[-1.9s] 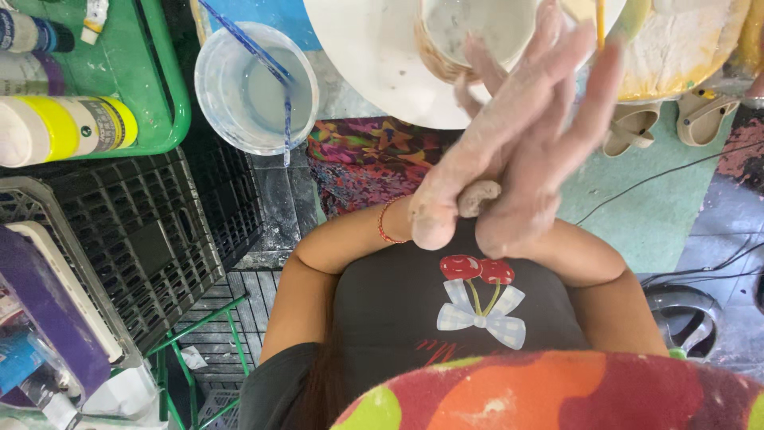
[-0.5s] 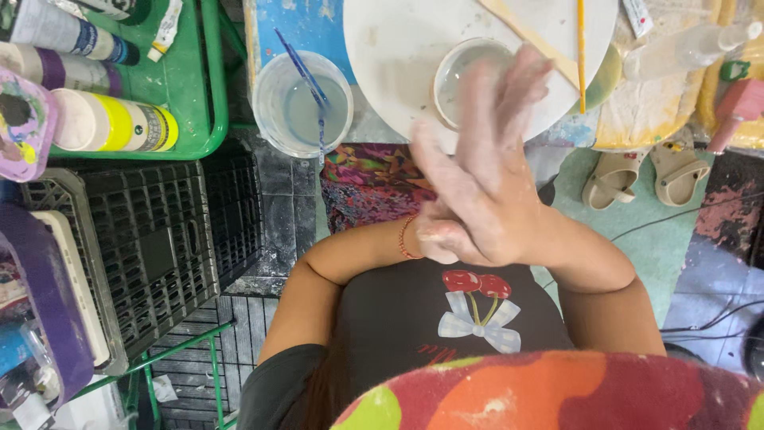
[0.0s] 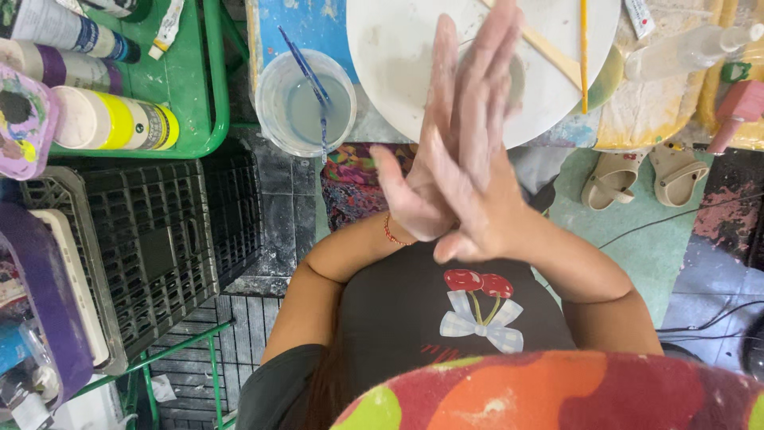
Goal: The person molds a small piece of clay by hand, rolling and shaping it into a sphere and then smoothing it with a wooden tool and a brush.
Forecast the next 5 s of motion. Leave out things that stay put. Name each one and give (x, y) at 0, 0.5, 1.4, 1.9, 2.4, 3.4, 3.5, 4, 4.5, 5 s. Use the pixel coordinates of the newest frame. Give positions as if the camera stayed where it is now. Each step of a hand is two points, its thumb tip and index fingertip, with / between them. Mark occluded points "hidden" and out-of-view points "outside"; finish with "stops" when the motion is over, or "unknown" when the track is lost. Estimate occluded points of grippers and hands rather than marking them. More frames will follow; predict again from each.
small lump of gray clay: hidden hidden hidden (464, 203) (460, 202) (460, 204) (459, 206) (463, 205) (467, 204) (476, 190)
left hand: (396, 167)/(449, 32) (356, 153)/(444, 71) (479, 177)/(549, 34) (462, 197)/(511, 89) (388, 175)/(422, 59) (383, 191)/(415, 74) (388, 197)/(418, 80) (401, 193)/(438, 72) (409, 152)/(465, 40) (359, 179)/(420, 54)
right hand: (425, 233)/(429, 145) (412, 181)/(407, 94) (448, 207)/(465, 183) (456, 211)/(478, 213) (460, 215)/(471, 206) (454, 224)/(470, 198) (457, 223)/(474, 195) (482, 171)/(515, 128) (509, 167)/(541, 130) (517, 156)/(555, 114)

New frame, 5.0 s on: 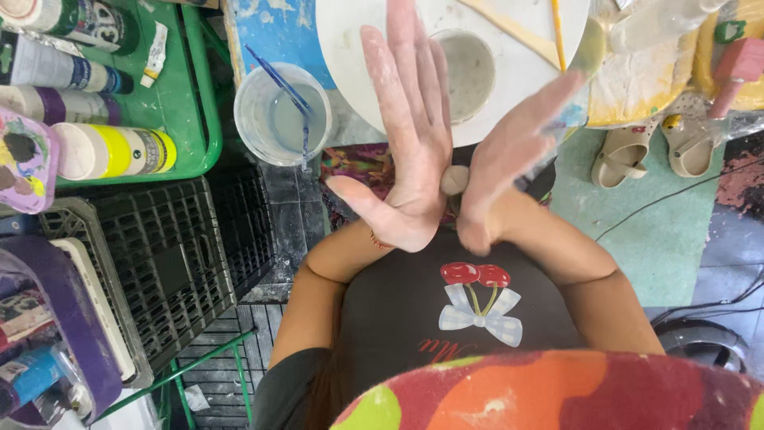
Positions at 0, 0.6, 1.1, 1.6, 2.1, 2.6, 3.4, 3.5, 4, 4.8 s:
small lump of gray clay: (454, 180) (468, 186) (456, 174) (446, 163) (497, 168) (489, 165) (493, 162) (492, 155) (485, 146) (500, 115)
left hand: (324, 180)/(376, 48) (366, 179)/(407, 47) (388, 161)/(446, 30) (407, 81)/(476, 16) (491, 164)/(496, 131) (502, 164)/(495, 157) (464, 166)/(488, 156) (466, 165)/(482, 149) (471, 160)/(466, 137) (423, 127)/(429, 119)
right hand: (498, 143)/(536, 96) (473, 134)/(551, 40) (446, 181)/(515, 91) (507, 178)/(545, 66) (469, 176)/(501, 148) (500, 160)/(505, 156) (493, 158)/(504, 150) (501, 153)/(509, 142) (487, 146)/(505, 127) (483, 128)/(515, 94)

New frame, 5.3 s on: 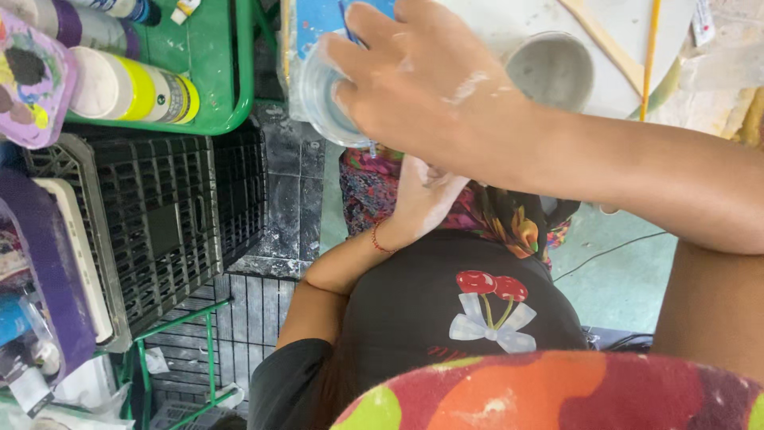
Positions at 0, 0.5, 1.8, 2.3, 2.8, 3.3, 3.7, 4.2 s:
small lump of gray clay: (466, 113) (365, 95) (548, 163) (539, 198) (534, 192) (524, 216) hidden hidden
left hand: (471, 166)/(458, 137) (474, 152)/(476, 139) (535, 194)/(531, 146) (523, 204)/(521, 181) (529, 199)/(530, 175) (541, 224)/(561, 192) (544, 228)/(571, 189) (493, 239)/(558, 191)
right hand: (399, 110)/(388, 94) (384, 101)/(381, 74) (546, 177)/(584, 166) (536, 222)/(564, 159) (531, 205)/(530, 169) (541, 206)/(505, 185) (567, 230)/(508, 193) (531, 210)/(514, 205)

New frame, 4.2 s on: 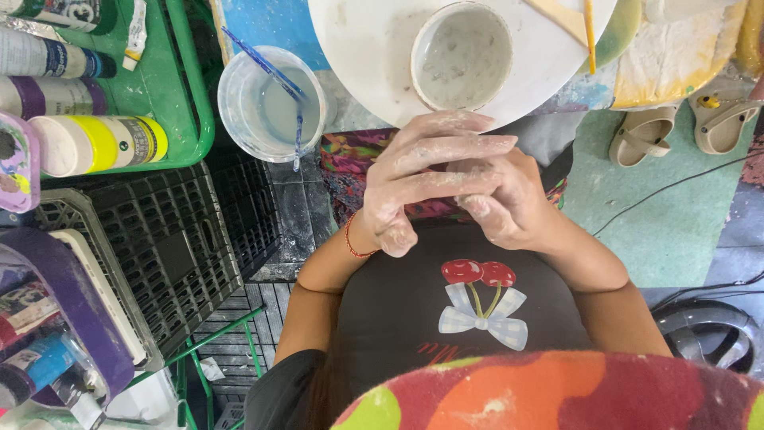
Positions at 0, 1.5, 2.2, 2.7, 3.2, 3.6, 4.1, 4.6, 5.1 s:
small lump of gray clay: hidden (505, 159) (486, 188) (469, 208) (486, 206) (500, 178) (512, 161) (521, 175) (494, 199)
left hand: (420, 238)/(490, 172) (473, 189)/(497, 119) (479, 213)/(510, 167) (466, 230)/(500, 196) (460, 277)/(514, 176) (488, 197)/(507, 134) (488, 190)/(475, 116) (492, 211)/(483, 114) (478, 238)/(515, 174)
right hand: (475, 193)/(465, 188) (475, 177)/(476, 151) (494, 215)/(457, 177) (485, 219)/(442, 170) (503, 208)/(475, 205) (480, 180)/(475, 137) (479, 180)/(505, 100) (535, 169)/(491, 171) (498, 189)/(471, 182)

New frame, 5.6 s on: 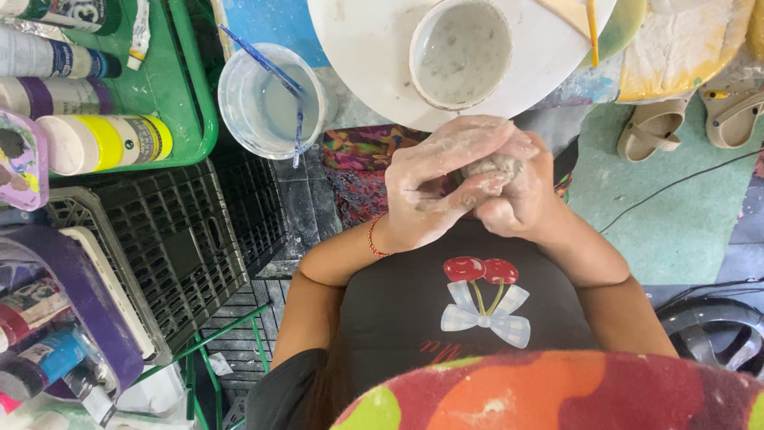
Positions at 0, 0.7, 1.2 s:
small lump of gray clay: (492, 171) (481, 177) (446, 182)
left hand: (499, 191)/(501, 136) (435, 199)/(455, 70) (438, 150)/(492, 196)
right hand: (481, 200)/(464, 161) (482, 179)/(470, 196) (432, 181)/(448, 151)

